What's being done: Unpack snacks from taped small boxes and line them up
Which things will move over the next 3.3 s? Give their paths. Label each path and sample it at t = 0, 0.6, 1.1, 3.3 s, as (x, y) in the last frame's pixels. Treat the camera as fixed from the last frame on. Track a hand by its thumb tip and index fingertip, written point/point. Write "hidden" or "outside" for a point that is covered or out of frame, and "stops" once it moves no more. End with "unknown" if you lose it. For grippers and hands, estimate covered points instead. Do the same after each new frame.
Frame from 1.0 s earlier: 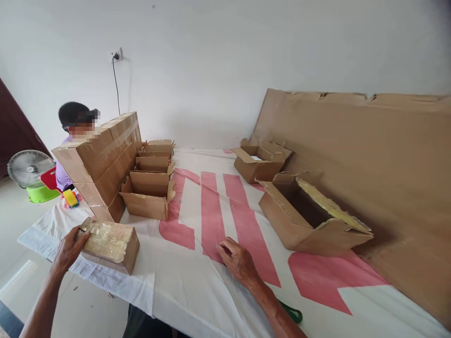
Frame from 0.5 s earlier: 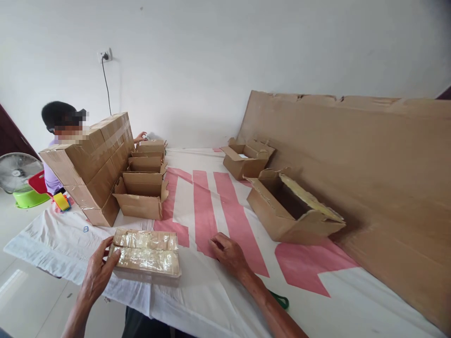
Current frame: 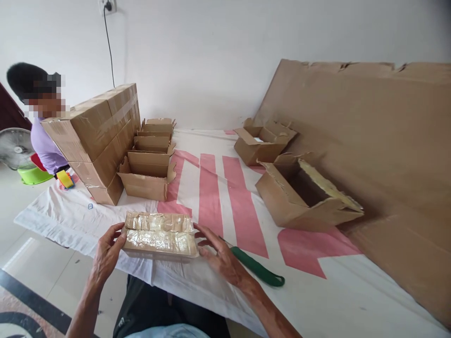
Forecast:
green utility knife: (254, 265) (254, 265) (254, 265) (164, 228)
left hand: (126, 231)/(126, 225) (133, 230)/(136, 226) (135, 230)/(137, 224) (135, 244)/(141, 226)
right hand: (197, 243)/(191, 224) (204, 241)/(195, 224) (204, 242)/(195, 226) (166, 225)/(163, 228)

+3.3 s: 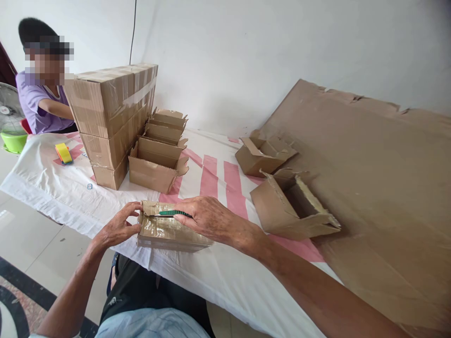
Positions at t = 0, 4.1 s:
small taped cardboard box: (173, 227) (190, 234)
left hand: (139, 227)/(147, 211) (155, 227)/(162, 223)

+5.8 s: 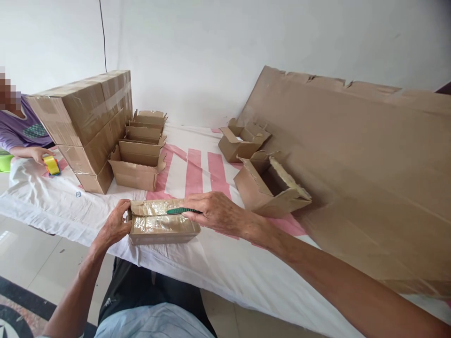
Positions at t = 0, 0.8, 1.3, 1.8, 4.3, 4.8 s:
green utility knife: hidden (201, 205) (182, 201) hidden (208, 221) (208, 223)

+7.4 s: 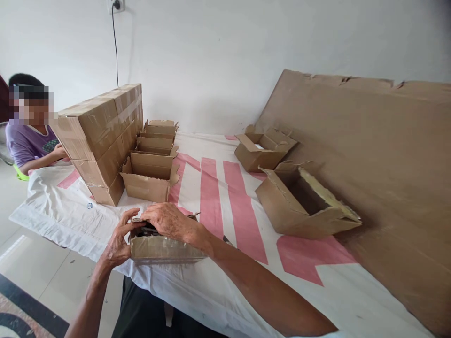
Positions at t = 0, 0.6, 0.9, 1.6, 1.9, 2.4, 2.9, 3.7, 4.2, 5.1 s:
left hand: (145, 242)/(148, 226) (144, 238)/(151, 225) (142, 239)/(149, 228) (141, 240)/(148, 230) (146, 239)/(151, 224) (147, 241)/(150, 224) (146, 238)/(148, 225) (146, 236)/(147, 218) (144, 231)/(146, 217) (139, 231)/(144, 217)
right hand: (149, 219)/(144, 229) (138, 219)/(135, 218) (132, 215)/(132, 220) (135, 218)/(135, 225) (143, 217)/(139, 210) (147, 214)/(148, 221) (136, 240)/(135, 241) (167, 237)/(165, 243) (151, 239)/(142, 235) (145, 241)/(139, 241)

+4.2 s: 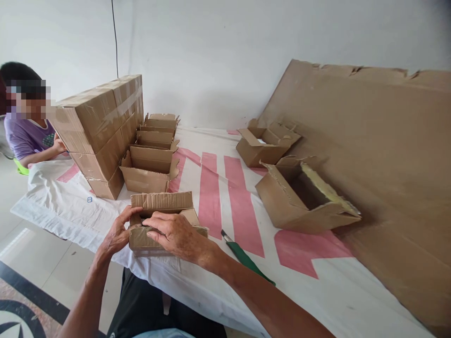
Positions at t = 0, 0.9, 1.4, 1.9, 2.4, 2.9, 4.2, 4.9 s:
left hand: (143, 224)/(144, 210) (138, 224)/(143, 210) (139, 225)/(141, 222) (143, 226)/(143, 235) (142, 226)/(143, 233) (143, 228)/(143, 229) (146, 226)/(143, 239) (145, 227)/(141, 241)
right hand: (149, 232)/(140, 227) (143, 233)/(137, 233) (151, 230)/(146, 228) (165, 225)/(157, 230) (156, 232)/(144, 222) (155, 232)/(150, 233) (167, 225)/(171, 236) (174, 204)/(170, 212)

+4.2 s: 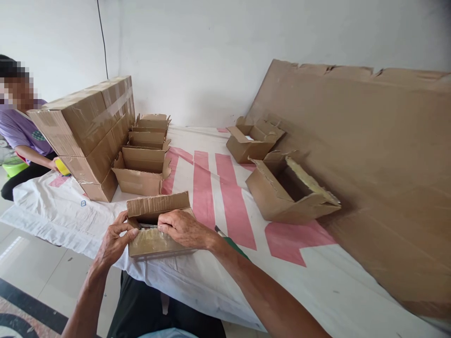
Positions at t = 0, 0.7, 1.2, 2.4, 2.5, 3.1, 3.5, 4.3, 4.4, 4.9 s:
right hand: (160, 225)/(165, 236) (166, 204)/(163, 213) (177, 197)/(177, 201) (184, 196)/(183, 198) (185, 195)/(183, 199) (183, 193)/(179, 197) (142, 203)/(140, 206) (138, 202)/(137, 207) (139, 203)/(138, 209) (139, 203)/(141, 209)

